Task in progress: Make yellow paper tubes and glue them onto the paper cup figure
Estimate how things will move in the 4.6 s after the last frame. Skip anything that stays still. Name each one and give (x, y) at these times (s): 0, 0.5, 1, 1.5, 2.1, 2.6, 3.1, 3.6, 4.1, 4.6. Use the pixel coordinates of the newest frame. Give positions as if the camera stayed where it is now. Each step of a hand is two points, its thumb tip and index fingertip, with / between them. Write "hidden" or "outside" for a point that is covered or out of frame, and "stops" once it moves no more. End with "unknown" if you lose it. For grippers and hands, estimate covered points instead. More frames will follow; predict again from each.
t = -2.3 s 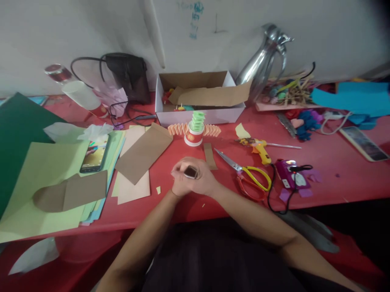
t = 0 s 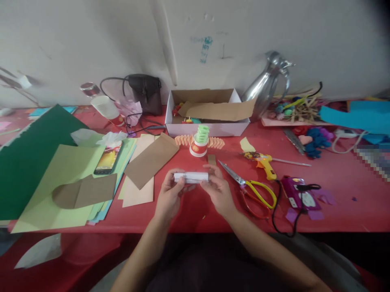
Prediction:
white rolled cardboard tube: (191, 177) (190, 175) (186, 178) (183, 177) (184, 182) (183, 183) (189, 182) (193, 183) (193, 183) (196, 183)
left hand: (185, 177)/(182, 174) (182, 170)/(179, 166) (182, 167)/(182, 166) (177, 158)/(181, 167) (175, 165)/(181, 169) (158, 172)/(179, 175) (179, 182)/(185, 173) (179, 188)/(174, 189) (187, 189)/(187, 185) (193, 189)/(192, 185)
right hand: (200, 181)/(198, 185) (197, 182)/(192, 179) (191, 187)/(187, 182) (189, 191)/(184, 183) (183, 194)/(184, 210) (194, 197)/(189, 205) (202, 186)/(206, 175) (206, 193)/(207, 185) (207, 188)/(210, 179) (204, 187)/(216, 167)

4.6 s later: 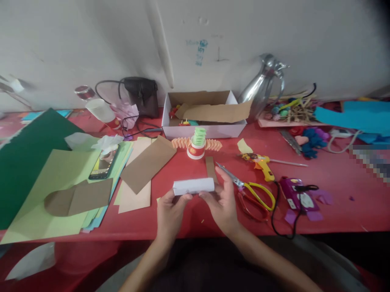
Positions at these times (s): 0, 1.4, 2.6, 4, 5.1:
left hand: (191, 193)/(189, 189) (189, 196)/(186, 187) (189, 195)/(185, 188) (185, 191)/(183, 185) (185, 193)/(185, 197)
right hand: (201, 190)/(214, 170) (198, 193)/(214, 175) (200, 193)/(213, 178) (202, 189)/(203, 191) (201, 184)/(203, 189)

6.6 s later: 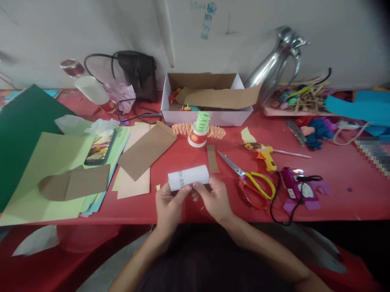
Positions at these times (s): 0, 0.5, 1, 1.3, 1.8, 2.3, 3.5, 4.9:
white rolled cardboard tube: (188, 178) (189, 175) (190, 173) (190, 176) (188, 174) (193, 170) (194, 172) (189, 174)
left hand: (189, 185)/(187, 181) (187, 181)/(187, 179) (188, 185)/(186, 187) (185, 186)/(184, 183) (185, 184)/(184, 182) (186, 176)/(187, 181) (189, 183)/(187, 178) (186, 181)/(186, 176)

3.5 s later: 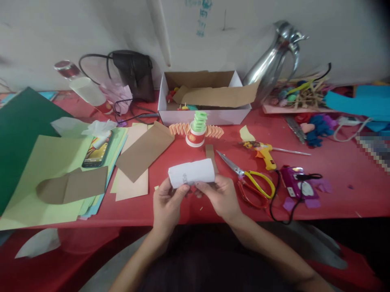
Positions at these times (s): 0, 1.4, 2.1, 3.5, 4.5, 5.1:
white rolled cardboard tube: (191, 173) (187, 174) (189, 172) (186, 172) (184, 174) (181, 173)
left hand: (187, 183)/(185, 179) (184, 181)/(183, 177) (186, 179)/(186, 175) (183, 177)/(181, 174) (183, 181)/(179, 178) (175, 179)/(170, 176)
right hand: (194, 182)/(194, 184) (193, 180)/(191, 181) (194, 175)/(193, 178) (190, 175)/(189, 177) (192, 178)/(192, 180) (191, 181)/(192, 172)

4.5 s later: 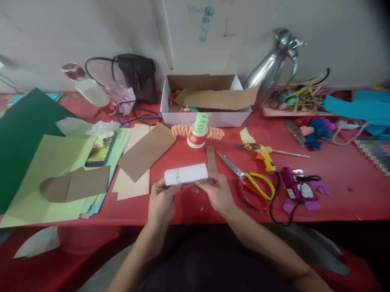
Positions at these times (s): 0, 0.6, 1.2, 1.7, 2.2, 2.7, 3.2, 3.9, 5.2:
white rolled cardboard tube: (186, 174) (183, 173) (180, 180) (189, 184) (190, 179) (196, 182) (196, 185) (190, 175) (183, 177)
left hand: (184, 181)/(181, 178) (177, 178)/(172, 176) (162, 170)/(172, 181) (181, 179)/(183, 180) (181, 177)/(182, 176) (178, 180)/(182, 179) (187, 184)/(183, 182) (185, 167)/(185, 167) (191, 178)/(173, 157)
right hand: (193, 178)/(194, 180) (192, 181)/(194, 172) (200, 191)/(191, 195) (206, 190)/(201, 191) (203, 182)/(204, 184) (203, 181)/(204, 177) (205, 181)/(211, 174) (190, 184)/(190, 184) (190, 192)/(191, 173)

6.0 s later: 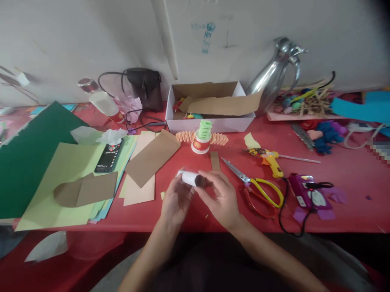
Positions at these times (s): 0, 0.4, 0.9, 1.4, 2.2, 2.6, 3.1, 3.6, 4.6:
white rolled cardboard tube: (190, 178) (194, 180) (193, 189) (191, 182) (186, 176) (184, 174) (187, 169) stops
yellow hot glue gun: (271, 161) (271, 161) (271, 161) (271, 161) (273, 154) (272, 156) (248, 167) (208, 169) (208, 171)
left hand: (181, 173)/(185, 168) (190, 187)/(187, 171) (192, 190)/(186, 172) (197, 187)/(188, 171) (186, 177)/(181, 174) (183, 173)/(180, 169) (187, 169)/(185, 164) (190, 172)/(187, 163) (190, 172)/(186, 165)
right hand: (199, 187)/(198, 173) (195, 186)/(198, 174) (199, 194)/(192, 180) (198, 188)/(199, 172) (262, 165)/(262, 160) (270, 162)/(270, 159) (237, 182)/(239, 174) (213, 180)/(210, 173) (214, 182)/(212, 176)

